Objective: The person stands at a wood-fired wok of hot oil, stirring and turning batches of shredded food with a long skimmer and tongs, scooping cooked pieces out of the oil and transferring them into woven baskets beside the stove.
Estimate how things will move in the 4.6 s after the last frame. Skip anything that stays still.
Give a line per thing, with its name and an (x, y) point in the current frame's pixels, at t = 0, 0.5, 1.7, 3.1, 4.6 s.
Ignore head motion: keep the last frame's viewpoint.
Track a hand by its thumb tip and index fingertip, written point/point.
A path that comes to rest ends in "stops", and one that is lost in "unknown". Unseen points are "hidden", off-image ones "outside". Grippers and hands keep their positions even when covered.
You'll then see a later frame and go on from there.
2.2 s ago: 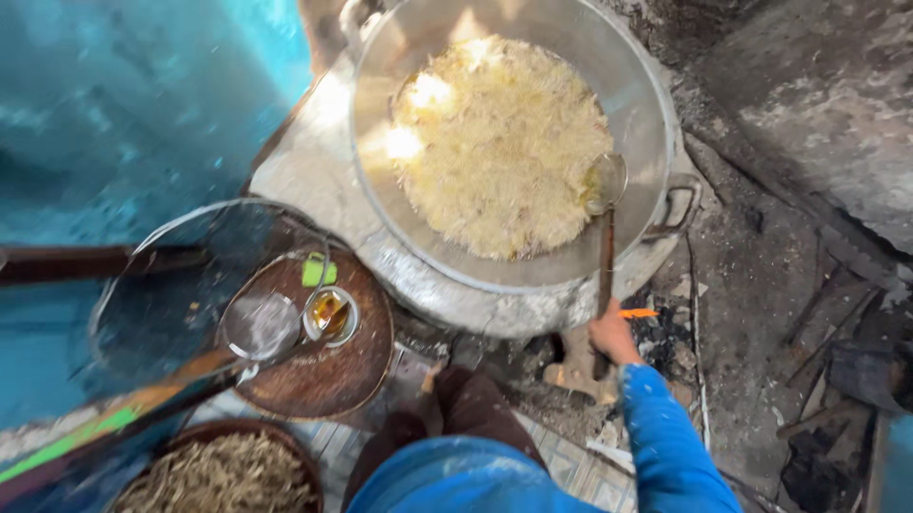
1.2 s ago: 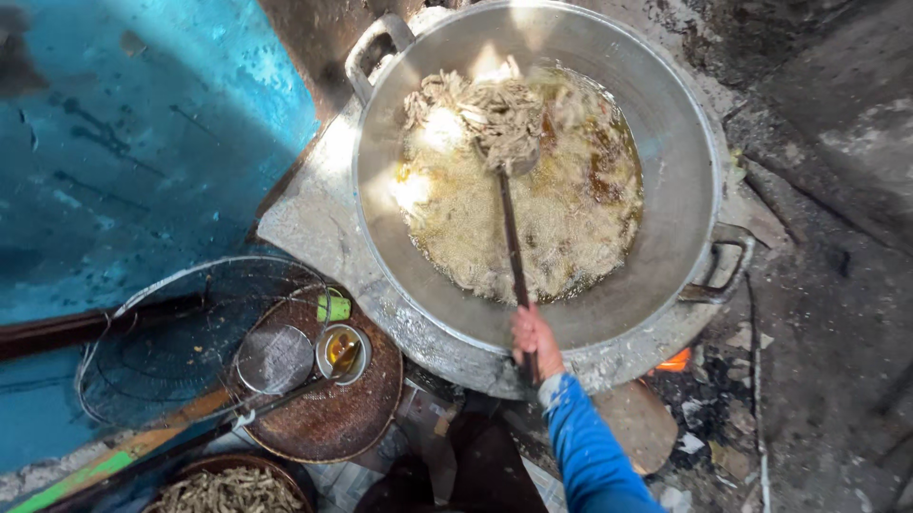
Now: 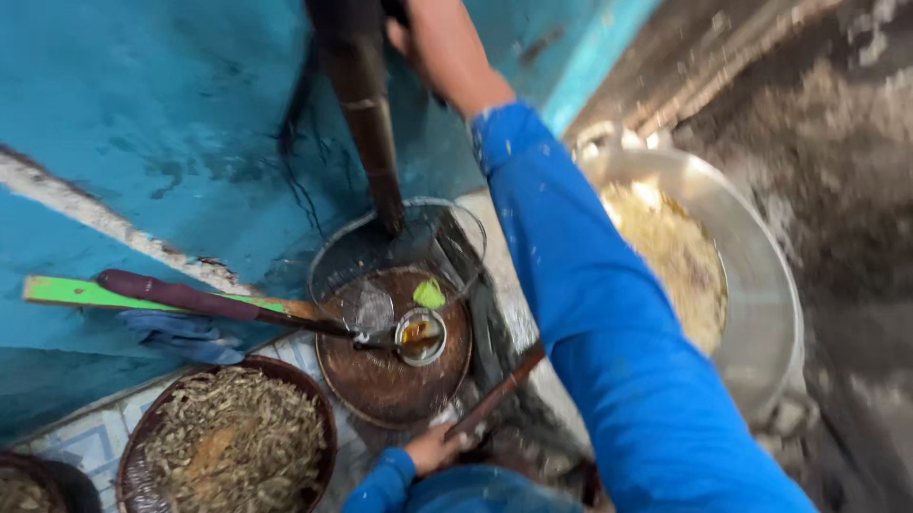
black tongs: (395, 11) (809, 254) (613, 347) (597, 349) (608, 360)
left hand: (479, 431)/(477, 429) (457, 427)/(453, 436) (444, 445)/(434, 449) (437, 450)/(429, 448) (443, 454)/(437, 452)
right hand: (392, 51)/outside (882, 295)/(880, 268) (622, 372)/(632, 355) (608, 374)/(617, 368) (609, 372)/(621, 371)

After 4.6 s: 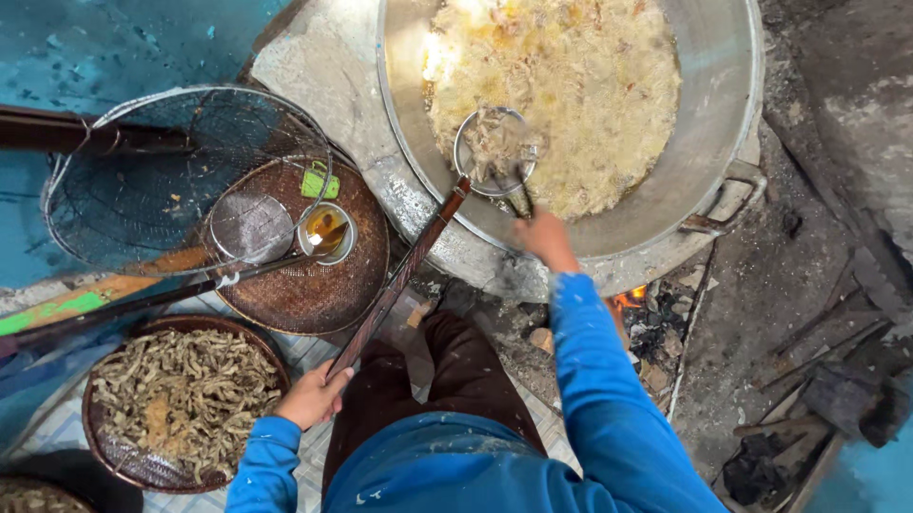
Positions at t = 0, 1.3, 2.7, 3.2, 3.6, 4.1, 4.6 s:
wire skimmer with long wooden handle: (425, 239) (465, 247) (463, 231) (443, 213) (461, 225) (537, 180) (550, 136)
black tongs: (521, 200) (629, 224) (551, 195) (584, 185) (546, 187) (668, 248) (623, 301)
left hand: (352, 370)/(354, 363) (422, 341)/(425, 337) (379, 355)/(371, 333) (373, 328)/(370, 306) (372, 350)/(368, 324) (525, 220)/(523, 232) (515, 237)/(502, 228)
right hand: (522, 216)/(539, 207) (613, 240)/(622, 239) (547, 211)/(566, 217) (575, 193)/(570, 204) (547, 204)/(552, 203) (644, 287)/(659, 278) (613, 329)/(622, 327)

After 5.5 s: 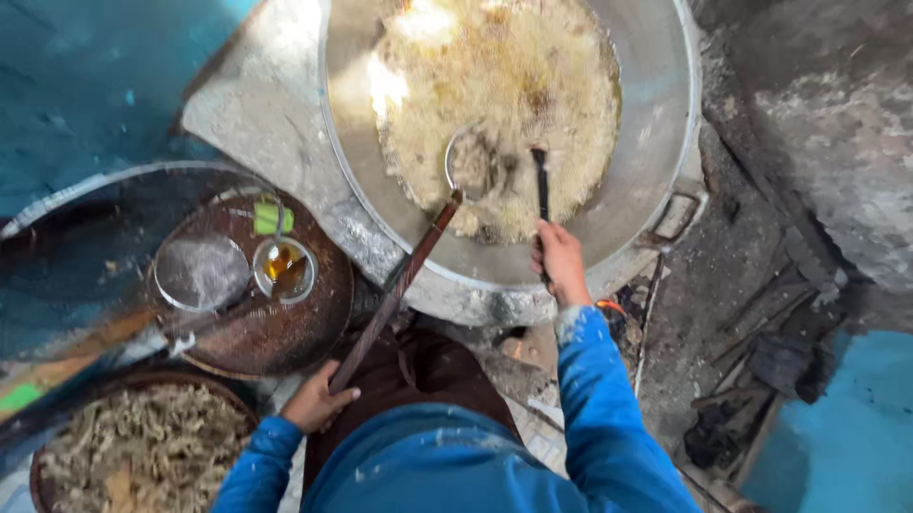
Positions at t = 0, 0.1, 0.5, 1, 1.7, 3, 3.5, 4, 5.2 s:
wire skimmer with long wooden handle: (421, 254) (420, 252) (414, 249) (415, 247) (415, 244) (386, 244) (392, 254) (397, 260) (396, 263)
black tongs: (544, 207) (554, 196) (526, 215) (559, 203) (536, 199) (570, 218) (581, 218) (570, 215) (501, 214)
left hand: (361, 389)/(354, 367) (360, 390)/(353, 366) (348, 381)/(343, 354) (349, 376)/(347, 350) (348, 376)/(340, 342) (324, 394)/(313, 358) (337, 401)/(328, 368) (341, 412)/(332, 380) (342, 397)/(339, 358)
right hand: (542, 223)/(536, 238) (536, 219)/(534, 239) (526, 227)/(515, 236) (547, 222)/(541, 237) (532, 215)/(525, 228) (550, 225)/(569, 238) (567, 225)/(587, 235) (569, 236)/(575, 242) (507, 224)/(503, 243)

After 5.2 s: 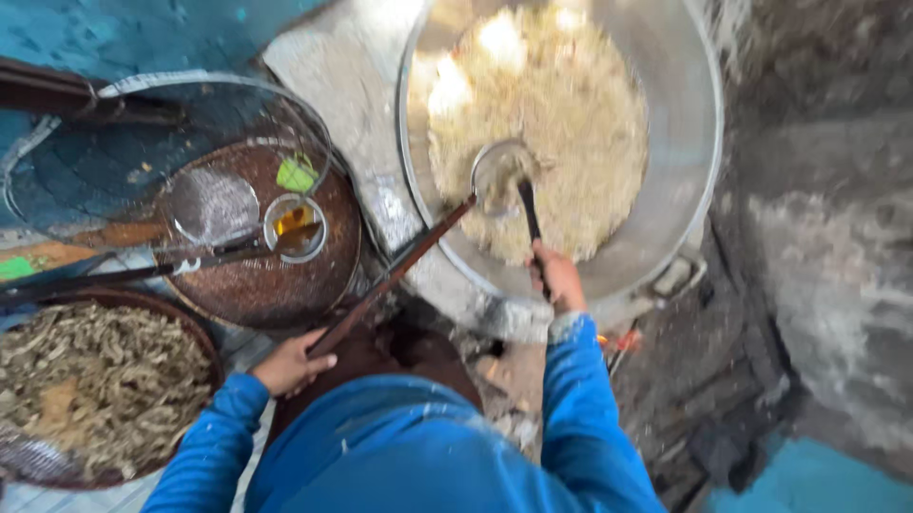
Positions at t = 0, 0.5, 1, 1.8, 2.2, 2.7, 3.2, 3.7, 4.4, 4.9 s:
wire skimmer with long wooden handle: (424, 245) (423, 248) (428, 245) (474, 199) (457, 221) (453, 282) (519, 211) (470, 192) (452, 233) (445, 244)
black tongs: (532, 227) (548, 228) (534, 216) (562, 311) (538, 215) (578, 230) (638, 347) (567, 273) (564, 180) (563, 218)
left hand: (339, 358)/(342, 321) (338, 361)/(338, 321) (336, 355)/(338, 320) (445, 281)/(435, 280) (395, 329)/(389, 322) (390, 373)/(375, 378) (514, 273)/(506, 277) (434, 292)/(426, 290) (393, 354)/(389, 346) (358, 366)/(357, 353)
right hand: (535, 237)/(526, 253) (546, 234)/(538, 251) (521, 239)/(522, 246) (547, 330)/(556, 329) (527, 231)/(539, 241) (569, 250)/(575, 255) (621, 365)/(627, 376) (564, 298)/(571, 295) (564, 192)/(556, 202) (561, 234)/(555, 250)

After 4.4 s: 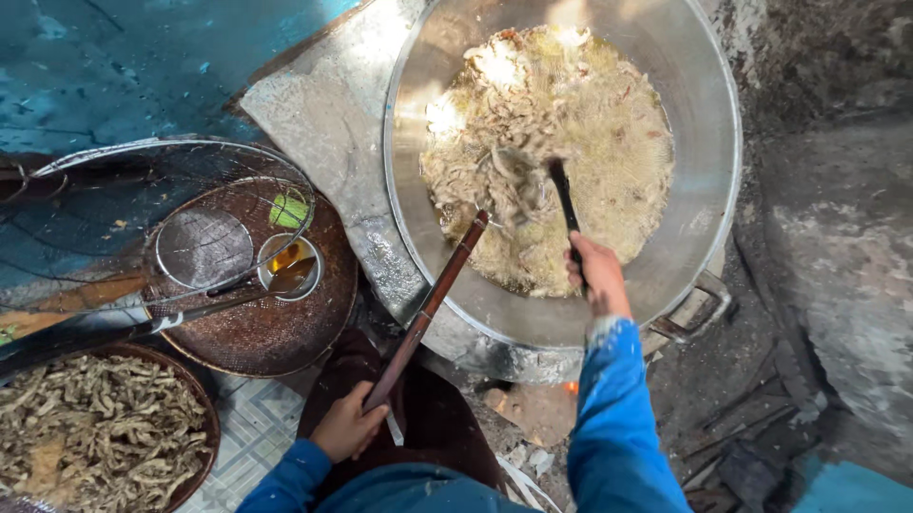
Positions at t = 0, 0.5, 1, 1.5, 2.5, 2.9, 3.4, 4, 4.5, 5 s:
wire skimmer with long wooden handle: (449, 274) (442, 285) (444, 284) (432, 276) (436, 274) (439, 276) (441, 276) (426, 270) (424, 276) (422, 297)
black tongs: (568, 214) (568, 254) (536, 251) (582, 261) (568, 270) (527, 248) (535, 246) (553, 258) (592, 272) (382, 76)
left hand: (387, 409)/(384, 399) (350, 424)/(350, 407) (347, 415)/(349, 392) (346, 405)/(349, 388) (347, 399)/(347, 373) (339, 396)/(337, 366) (330, 398)/(330, 364) (330, 397)/(331, 366) (326, 402)/(327, 368) (356, 405)/(357, 372)
right hand: (569, 226)/(561, 237) (567, 272)/(561, 288) (537, 275)/(545, 291) (591, 286)/(574, 284) (580, 282)/(567, 286) (528, 275)/(537, 281) (540, 275)/(537, 289) (550, 283)/(541, 286) (567, 282)/(576, 293) (371, 104)/(396, 118)

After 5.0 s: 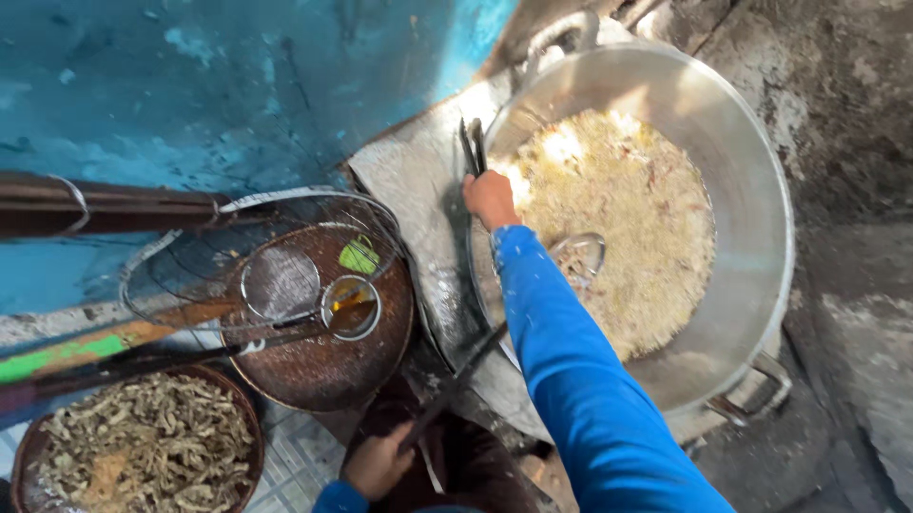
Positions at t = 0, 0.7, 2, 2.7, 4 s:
wire skimmer with long wooden handle: (485, 349) (517, 353) (498, 331) (504, 326) (497, 330)
black tongs: (474, 151) (688, 311) (588, 271) (602, 282) (585, 302)
left hand: (415, 450)/(417, 417) (480, 429)/(472, 442) (418, 458)/(413, 448) (418, 456)/(416, 437) (392, 453)/(393, 421)
right hand: (462, 173)/(479, 186) (659, 338)/(682, 350) (589, 293)/(583, 307) (596, 313)/(596, 324) (589, 333)/(584, 341)

